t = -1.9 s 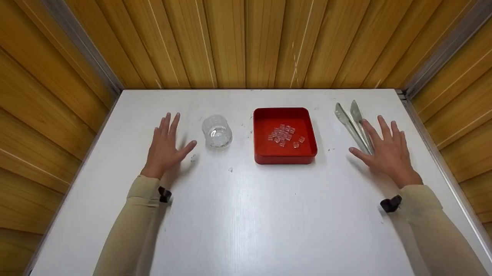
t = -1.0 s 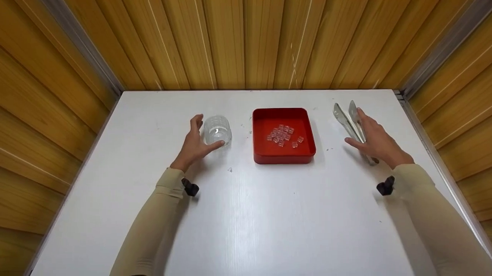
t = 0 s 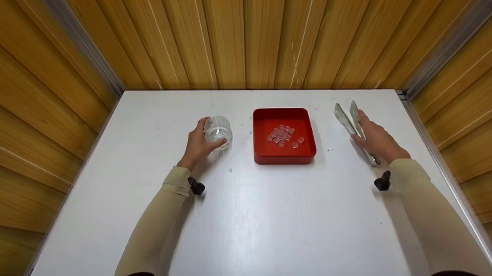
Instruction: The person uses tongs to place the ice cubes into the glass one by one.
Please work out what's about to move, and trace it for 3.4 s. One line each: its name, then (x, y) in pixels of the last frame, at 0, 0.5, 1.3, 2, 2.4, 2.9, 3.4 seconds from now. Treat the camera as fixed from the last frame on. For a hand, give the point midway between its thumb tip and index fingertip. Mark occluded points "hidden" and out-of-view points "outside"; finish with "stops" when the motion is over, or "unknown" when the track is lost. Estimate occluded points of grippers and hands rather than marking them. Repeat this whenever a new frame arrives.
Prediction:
clear drinking glass: (218, 133) (221, 142) (230, 160) (244, 170) (252, 173) (260, 175) (264, 176)
metal tongs: (356, 131) (356, 131) (361, 119) (360, 111) (358, 108) (350, 105) (334, 108)
left hand: (223, 131) (225, 142) (236, 163) (249, 174) (257, 176) (266, 177) (271, 177)
right hand: (358, 125) (358, 125) (364, 122) (367, 117) (365, 114) (355, 111) (339, 115)

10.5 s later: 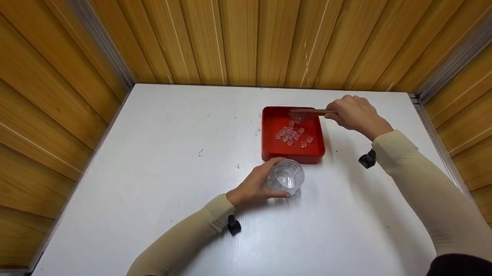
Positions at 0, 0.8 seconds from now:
right hand: (331, 121) (340, 116)

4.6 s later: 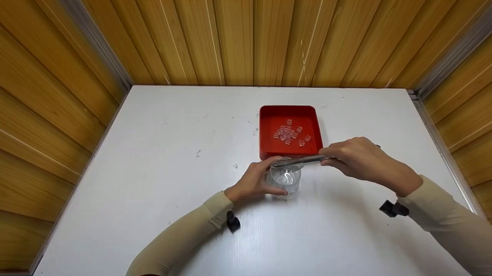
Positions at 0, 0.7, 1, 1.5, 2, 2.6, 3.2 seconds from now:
metal tongs: (319, 158) (319, 157) (319, 156) (321, 146) (320, 134) (319, 122) (316, 115)
right hand: (327, 167) (325, 165) (326, 163) (327, 154) (329, 143) (326, 130) (322, 122)

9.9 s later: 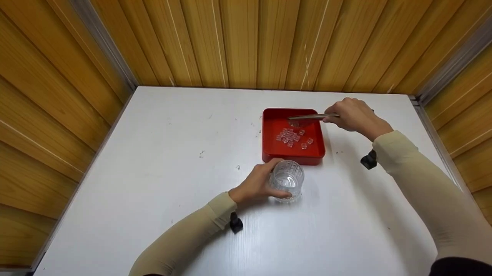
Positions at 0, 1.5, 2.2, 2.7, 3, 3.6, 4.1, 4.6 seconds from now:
metal tongs: (324, 116) (326, 123) (328, 127) (330, 132) (329, 135) (329, 147) (327, 155) (325, 158)
small clear ice cube: (296, 124) hidden hidden hidden hidden (294, 157) hidden hidden
right hand: (329, 124) (331, 132) (334, 136) (337, 141) (338, 143) (336, 156) (333, 164) (329, 165)

